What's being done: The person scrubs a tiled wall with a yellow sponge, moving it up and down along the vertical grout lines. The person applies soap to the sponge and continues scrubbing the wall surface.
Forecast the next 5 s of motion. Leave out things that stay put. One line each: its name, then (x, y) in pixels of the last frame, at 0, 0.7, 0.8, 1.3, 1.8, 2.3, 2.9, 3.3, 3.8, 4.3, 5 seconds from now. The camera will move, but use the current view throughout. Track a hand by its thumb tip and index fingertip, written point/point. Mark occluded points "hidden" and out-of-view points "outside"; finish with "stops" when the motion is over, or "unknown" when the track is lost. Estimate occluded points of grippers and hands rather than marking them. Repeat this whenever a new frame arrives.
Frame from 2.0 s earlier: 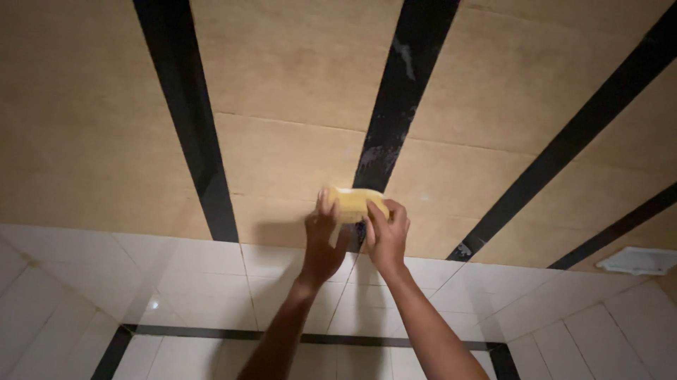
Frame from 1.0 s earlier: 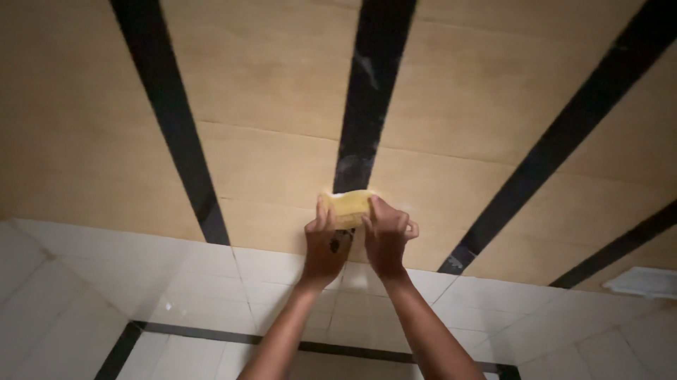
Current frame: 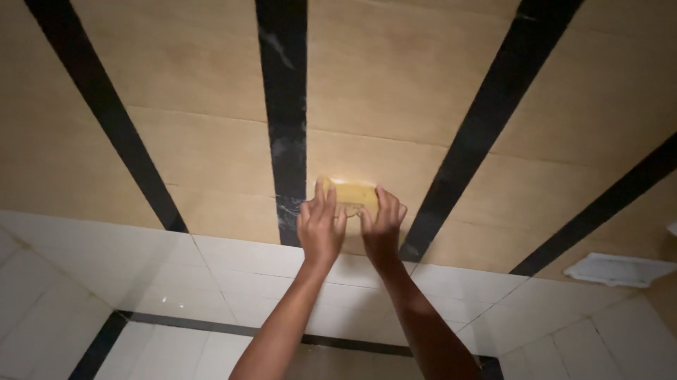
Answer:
yellow sponge: (350, 196) (340, 190) (340, 190) (338, 192) (335, 194) (336, 198) (369, 206) (464, 103) (434, 219) (427, 217) (462, 144)
left hand: (341, 214)/(333, 187) (335, 207)/(337, 186) (335, 208)/(337, 186) (335, 209)/(337, 191) (328, 209)/(333, 192) (328, 211)/(333, 194) (351, 225)/(368, 205) (438, 127)/(458, 88) (403, 238)/(429, 218) (403, 231)/(424, 215) (426, 169)/(447, 138)
right hand: (362, 211)/(378, 188) (354, 206)/(363, 180) (353, 205)/(363, 181) (353, 205)/(360, 182) (353, 207)/(360, 183) (354, 212)/(357, 191) (381, 228)/(388, 206) (475, 133)/(498, 95) (444, 240)/(453, 221) (440, 237)/(451, 220) (467, 166)/(495, 140)

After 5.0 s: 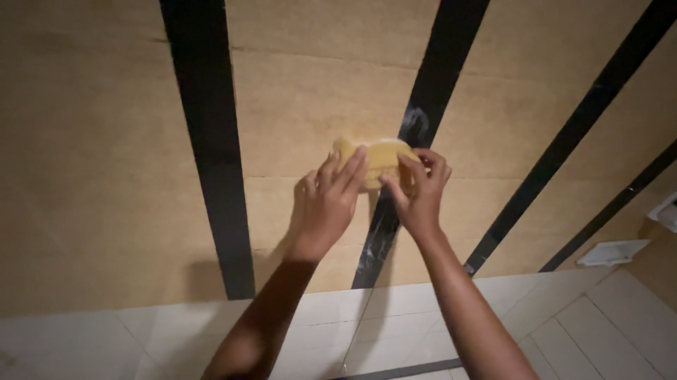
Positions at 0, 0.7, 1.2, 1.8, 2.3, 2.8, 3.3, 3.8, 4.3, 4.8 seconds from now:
yellow sponge: (377, 161) (368, 190) (358, 202) (329, 244) (263, 171) (266, 263) (293, 264) (332, 271) (352, 240) (347, 285)
left hand: (352, 186)/(363, 159) (344, 214)/(356, 189) (350, 234)/(347, 204) (320, 280)/(318, 251) (255, 202)/(236, 164) (261, 294)/(246, 266) (288, 291)/(276, 262) (325, 305)/(317, 275) (340, 274)/(332, 241) (339, 314)/(330, 284)
right hand: (384, 179)/(400, 156) (374, 203)/(384, 181) (364, 216)/(372, 193) (337, 260)/(340, 235) (274, 187)/(275, 163) (278, 280)/(274, 257) (314, 274)/(314, 255) (335, 286)/(353, 260) (359, 251)/(378, 230) (351, 293)/(365, 275)

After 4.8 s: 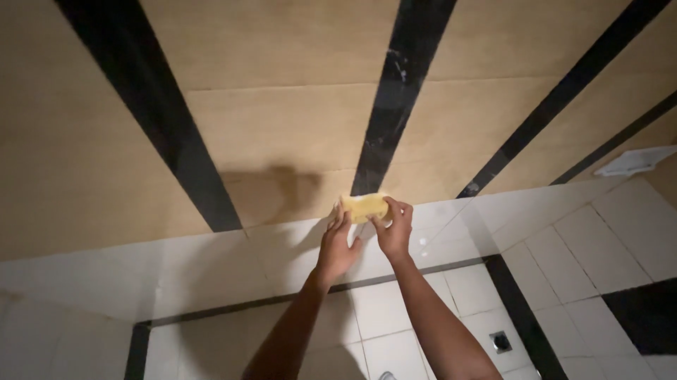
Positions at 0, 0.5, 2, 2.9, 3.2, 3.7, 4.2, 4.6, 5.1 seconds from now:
yellow sponge: (366, 208) (381, 182) (441, 219) (352, 217) (315, 232) (294, 244) (326, 247) (375, 214) (413, 194)
left hand: (358, 238)/(347, 208) (373, 217)/(362, 182) (431, 253)/(426, 220) (351, 245)/(336, 217) (316, 254)/(295, 232) (283, 257)/(277, 244) (318, 258)/(308, 243) (364, 253)/(353, 219) (396, 247)/(386, 210)
right hand: (369, 215)/(385, 196) (389, 190)/(407, 169) (447, 227)/(457, 211) (367, 226)/(372, 209) (329, 241)/(330, 225) (302, 243)/(304, 232) (336, 243)/(340, 229) (387, 224)/(398, 210) (426, 208)/(441, 206)

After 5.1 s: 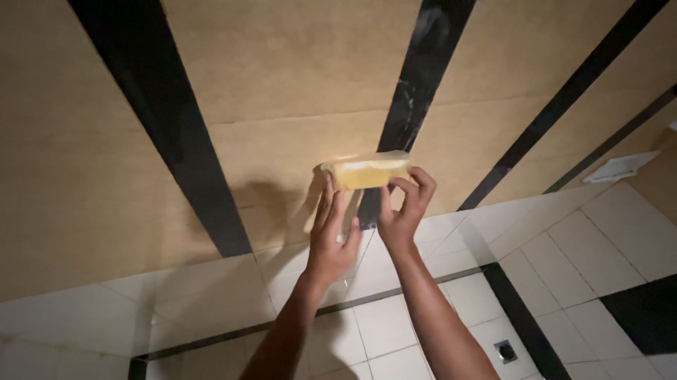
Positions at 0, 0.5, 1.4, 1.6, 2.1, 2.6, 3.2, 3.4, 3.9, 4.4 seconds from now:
yellow sponge: (367, 172) (376, 154) (374, 171) (372, 169) (343, 160) (310, 163) (292, 171) (294, 170) (300, 169) (304, 167)
left hand: (355, 220)/(342, 184) (376, 200)/(359, 158) (371, 209)/(356, 170) (368, 212)/(355, 172) (340, 214)/(321, 173) (318, 220)/(291, 178) (301, 225)/(268, 186) (301, 224)/(270, 185) (304, 220)/(277, 181) (309, 217)/(283, 177)
right hand: (382, 185)/(393, 182) (391, 167)/(397, 156) (366, 188)/(396, 161) (369, 187)/(401, 159) (343, 179)/(352, 158) (317, 180)/(338, 150) (298, 186)/(311, 155) (299, 186)/(308, 155) (305, 184)/(315, 156) (309, 182)/(313, 161)

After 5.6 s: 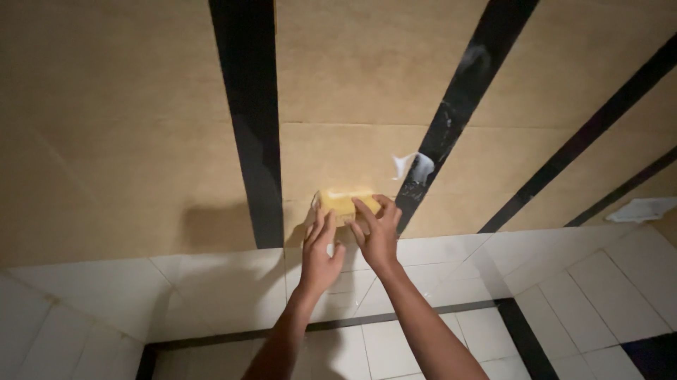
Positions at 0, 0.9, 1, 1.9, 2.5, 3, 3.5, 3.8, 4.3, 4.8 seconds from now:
yellow sponge: (348, 204) (410, 202) (410, 206) (464, 47) (389, 179) (417, 35) (371, 148) (364, 199) (308, 162) (312, 226)
left hand: (339, 244)/(330, 209) (393, 242)/(388, 202) (392, 243)/(389, 205) (439, 97)/(439, 24) (377, 203)/(364, 177) (395, 71)/(385, 1) (353, 174)/(346, 139) (350, 229)/(341, 196) (307, 195)/(283, 154) (302, 251)/(291, 218)
right hand: (351, 224)/(354, 200) (408, 217)/(416, 198) (409, 222)/(417, 201) (454, 73)/(480, 40) (397, 196)/(398, 173) (417, 61)/(437, 24) (384, 145)/(390, 139) (369, 213)/(376, 195) (320, 181)/(327, 157) (322, 237)/(327, 220)

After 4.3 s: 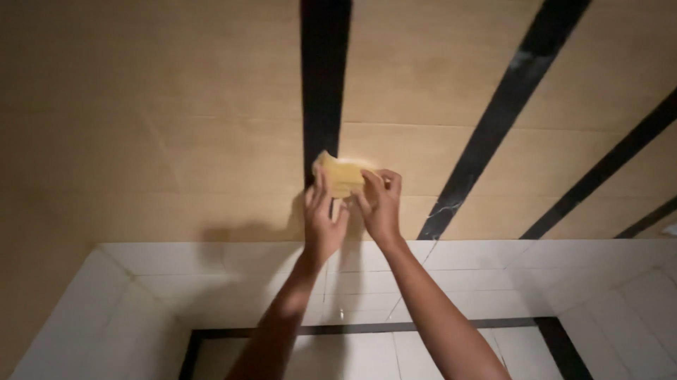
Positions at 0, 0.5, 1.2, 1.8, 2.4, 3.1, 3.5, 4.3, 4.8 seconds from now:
yellow sponge: (345, 176) (348, 235) (407, 194) (403, 237) (419, 234) (441, 205) (422, 257) (437, 219) (427, 235)
left hand: (345, 206)/(324, 170) (338, 258)/(328, 227) (394, 228)/(383, 188) (394, 273)/(384, 235) (405, 265)/(402, 233) (429, 247)/(420, 205) (412, 291)/(408, 258) (429, 251)/(427, 215) (424, 258)/(414, 225)
right hand: (355, 193)/(362, 172) (357, 246)/(361, 229) (418, 207)/(427, 189) (413, 249)/(419, 235) (428, 246)/(438, 230) (454, 218)/(462, 201) (432, 264)/(437, 253) (453, 223)/(464, 203) (440, 236)/(443, 225)

